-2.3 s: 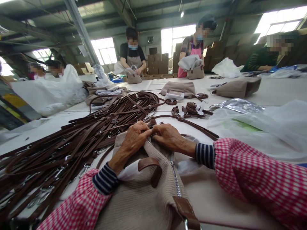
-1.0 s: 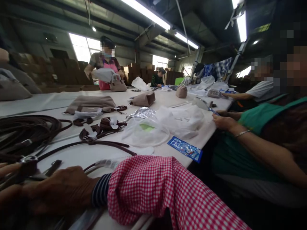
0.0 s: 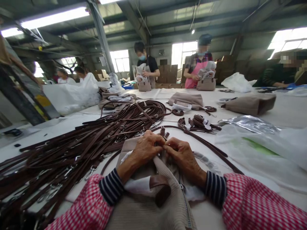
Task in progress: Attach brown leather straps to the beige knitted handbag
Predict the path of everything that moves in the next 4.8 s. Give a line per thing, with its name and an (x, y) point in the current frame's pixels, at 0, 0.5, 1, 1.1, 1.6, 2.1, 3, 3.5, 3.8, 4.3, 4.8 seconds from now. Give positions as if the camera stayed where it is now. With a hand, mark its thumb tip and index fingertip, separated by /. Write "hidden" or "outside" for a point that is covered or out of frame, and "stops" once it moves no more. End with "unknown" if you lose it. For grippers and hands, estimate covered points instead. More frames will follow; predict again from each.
beige knitted handbag: (151, 195) (151, 185) (151, 170) (152, 168) (152, 168) (151, 180) (151, 198) (149, 198) (150, 199) (150, 197) (151, 196)
coiled brown leather strap: (200, 121) (200, 121) (200, 121) (200, 121) (200, 120) (201, 108) (183, 144) (180, 140) (179, 140) (178, 138) (176, 142)
right hand: (163, 146)/(165, 150) (167, 144)/(169, 142) (186, 125)/(186, 126) (199, 116)/(199, 117) (202, 122)/(200, 120) (203, 104)/(204, 105) (184, 153)/(183, 153) (172, 140)/(172, 134) (171, 140)/(169, 135) (172, 141)/(167, 136) (168, 134)/(165, 134)

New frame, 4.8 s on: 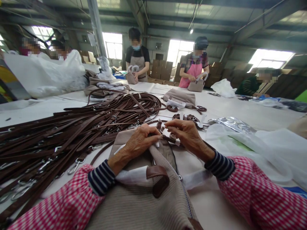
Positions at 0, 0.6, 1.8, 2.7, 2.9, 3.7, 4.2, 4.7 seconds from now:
beige knitted handbag: (146, 188) (146, 187) (152, 171) (142, 189) (142, 188) (143, 187) (143, 187) (142, 189)
coiled brown leather strap: (174, 136) (171, 138) hidden (167, 143) stops
right hand: (167, 127)/(163, 127) (165, 129)/(165, 130) (159, 137)/(161, 136) (161, 136)/(162, 138) (160, 136)/(161, 138) (160, 135)/(162, 137) (159, 136)/(160, 138) (158, 134)/(160, 137)

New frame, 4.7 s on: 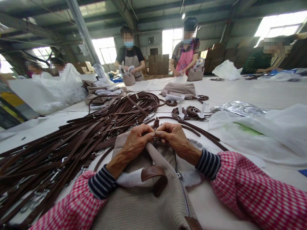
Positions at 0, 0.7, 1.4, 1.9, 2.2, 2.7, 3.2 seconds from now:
beige knitted handbag: (144, 188) (140, 191) (135, 193) (139, 202) (142, 204) (135, 201) (129, 206)
coiled brown leather strap: (164, 139) (172, 132) (156, 142) (155, 147) hidden hidden hidden
right hand: (153, 133)/(157, 135) (179, 139)/(174, 137) (164, 160)/(166, 162) (160, 169)/(153, 164) (162, 165)/(158, 165) (156, 176)/(161, 173) (149, 193)/(145, 183)

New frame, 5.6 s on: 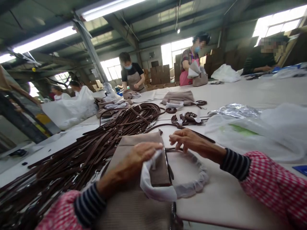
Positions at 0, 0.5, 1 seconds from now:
beige knitted handbag: (141, 179) (139, 170) hidden
left hand: (149, 147)/(159, 145) (149, 148)/(153, 140) (117, 140)/(118, 136)
right hand: (167, 138)/(170, 146) (154, 159)/(158, 162) unknown

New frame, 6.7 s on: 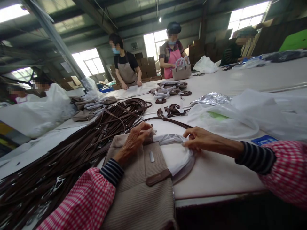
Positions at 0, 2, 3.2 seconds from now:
beige knitted handbag: (144, 182) (146, 172) (135, 189)
right hand: (186, 146)/(182, 141) (142, 129)/(145, 134) (166, 166)/(171, 171)

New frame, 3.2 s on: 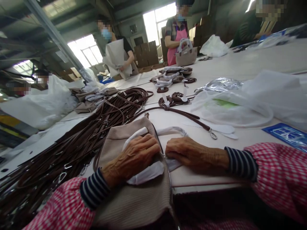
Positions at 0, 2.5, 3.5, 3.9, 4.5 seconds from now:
beige knitted handbag: (137, 176) (131, 169) (132, 168) (134, 168) (137, 167)
right hand: (168, 155)/(173, 160) (155, 134)/(152, 131) (152, 131)/(149, 130) (161, 134)/(160, 134) (155, 137)/(153, 134)

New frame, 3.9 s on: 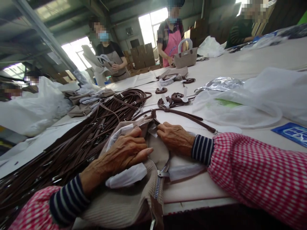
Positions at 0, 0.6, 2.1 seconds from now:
beige knitted handbag: (134, 179) (137, 177) (131, 159)
left hand: (151, 149)/(139, 158) (145, 137)/(133, 153) (134, 129)/(129, 145)
right hand: (162, 138)/(161, 138) (156, 141)/(154, 138) (149, 140)/(149, 140)

